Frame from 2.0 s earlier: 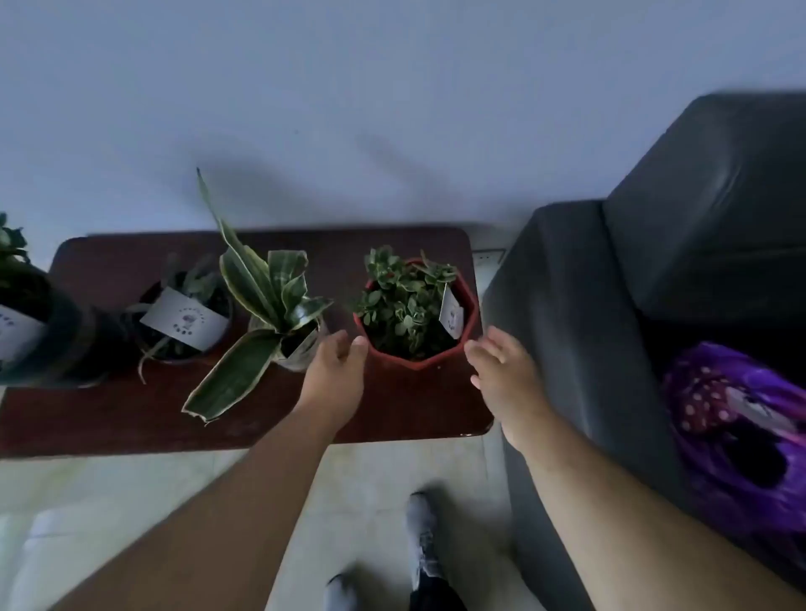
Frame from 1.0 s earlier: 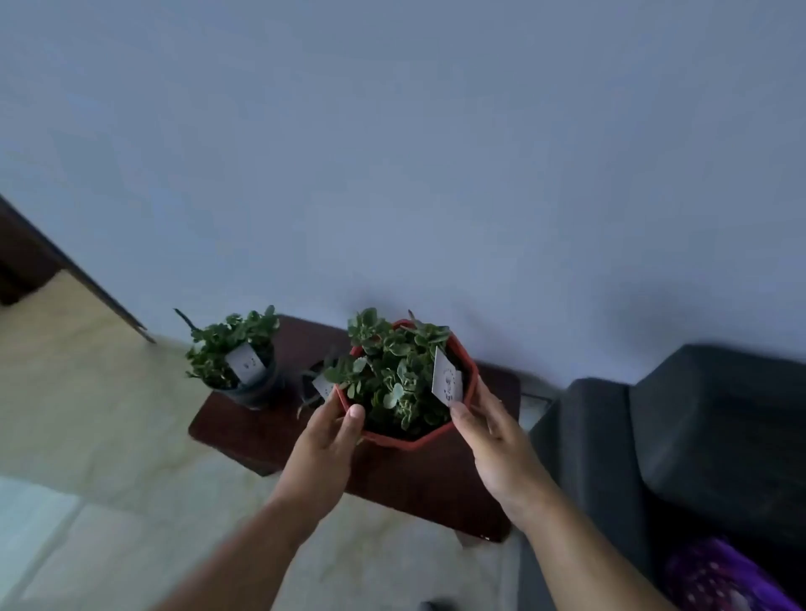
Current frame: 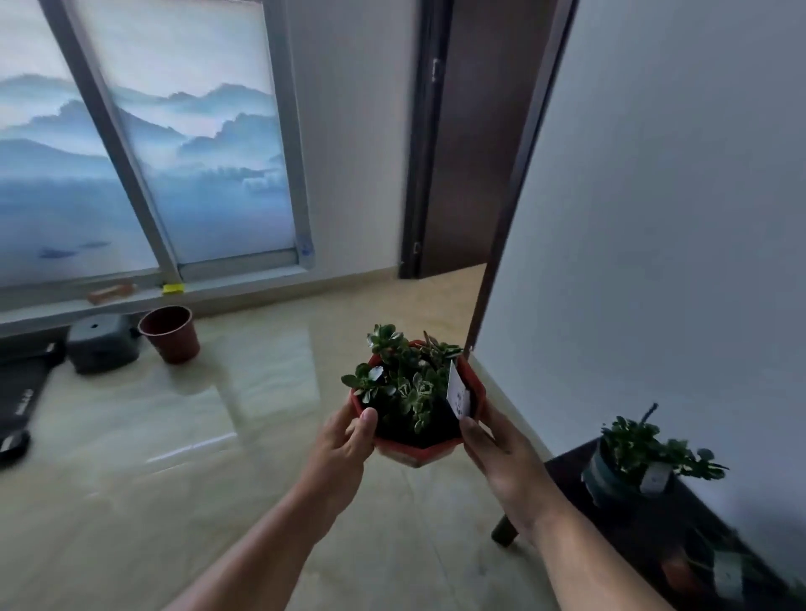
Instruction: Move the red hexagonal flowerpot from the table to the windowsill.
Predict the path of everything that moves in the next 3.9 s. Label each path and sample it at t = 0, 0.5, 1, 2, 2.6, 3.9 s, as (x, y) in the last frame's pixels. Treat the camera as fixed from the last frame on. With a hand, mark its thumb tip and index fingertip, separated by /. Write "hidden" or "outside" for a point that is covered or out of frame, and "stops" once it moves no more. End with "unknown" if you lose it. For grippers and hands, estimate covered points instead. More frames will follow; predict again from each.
red polygonal flowerpot with leafy succulent: (416, 401) (300, 297) (220, 237) (189, 182) (180, 194) (196, 266)
left hand: (375, 414)/(388, 392) (271, 308)/(278, 297) (199, 246)/(203, 238) (175, 187)/(176, 186) (168, 198)/(167, 200) (187, 273)/(187, 273)
right hand: (459, 415)/(455, 385) (329, 303)/(327, 290) (244, 235)/(243, 231) (204, 181)/(205, 180) (194, 193)/(193, 190) (211, 267)/(205, 263)

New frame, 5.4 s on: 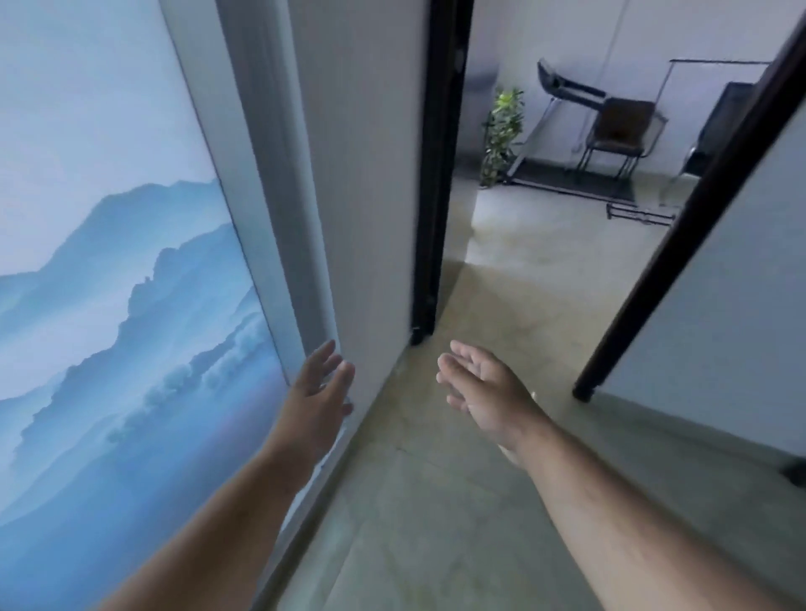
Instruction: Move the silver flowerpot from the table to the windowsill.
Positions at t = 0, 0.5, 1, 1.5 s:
left hand: (341, 365)/(330, 340) (768, 430)/(741, 386) outside outside
right hand: (435, 358)/(446, 341) outside outside outside

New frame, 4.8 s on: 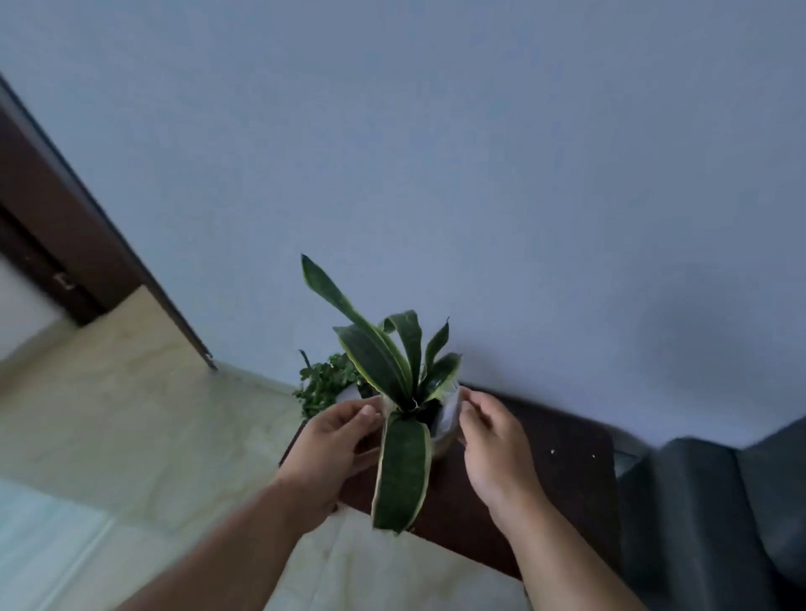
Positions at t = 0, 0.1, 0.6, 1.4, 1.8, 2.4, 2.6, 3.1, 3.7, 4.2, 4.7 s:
silver flowerpot with snake plant: (418, 413) (364, 418) outside outside outside outside outside outside outside outside outside
left hand: (376, 414)/(395, 412) (321, 420)/(336, 416) outside outside outside outside outside outside outside outside outside
right hand: (464, 403)/(450, 390) (405, 400)/(391, 393) (3, 476)/outside outside outside outside outside outside outside outside outside

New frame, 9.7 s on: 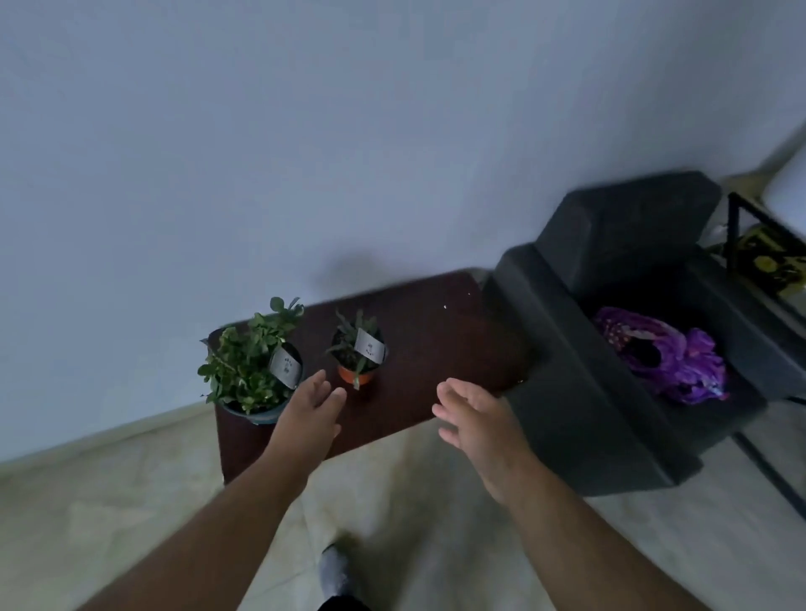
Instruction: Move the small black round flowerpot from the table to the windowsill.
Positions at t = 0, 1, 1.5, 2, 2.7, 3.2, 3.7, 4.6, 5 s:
small round black-rimmed flowerpot with cactus: (359, 355) (363, 344) (382, 280) (184, 295) hidden hidden hidden hidden hidden
left hand: (341, 390)/(324, 370) (347, 350)/(351, 347) (355, 300)/(354, 298) (128, 356)/(133, 335) unknown
right hand: (442, 386)/(445, 379) (388, 339)/(383, 339) (415, 267)/(412, 264) (264, 247)/(235, 241) unknown

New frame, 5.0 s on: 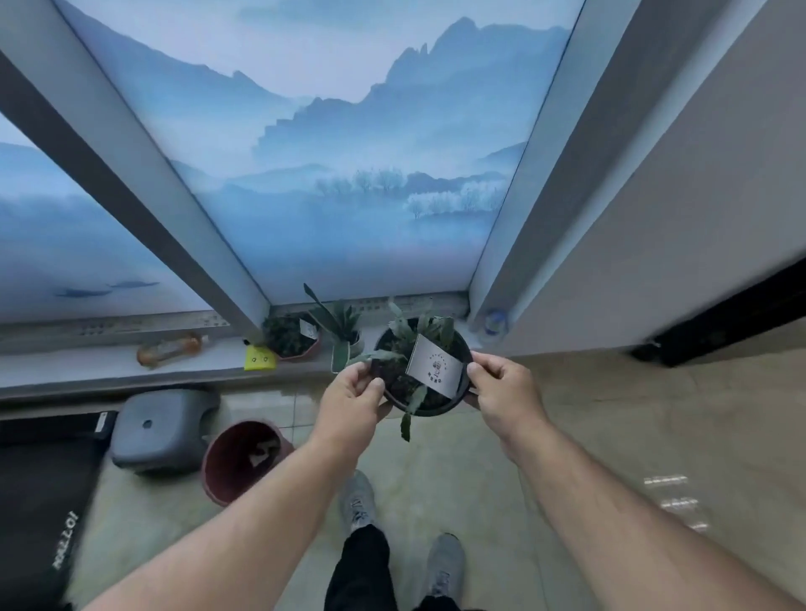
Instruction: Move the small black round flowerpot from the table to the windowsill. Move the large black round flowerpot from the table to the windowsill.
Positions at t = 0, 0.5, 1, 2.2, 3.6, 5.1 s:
small round black-rimmed flowerpot with cactus: (423, 367) (401, 320) (397, 329) (393, 274) hidden hidden
left hand: (379, 386)/(382, 368) (375, 336)/(379, 322) (383, 340)/(385, 331) (367, 270)/(359, 261) unknown
right hand: (470, 368)/(454, 357) (433, 322)/(421, 311) (420, 329)/(409, 323) (434, 290)/(436, 293) unknown

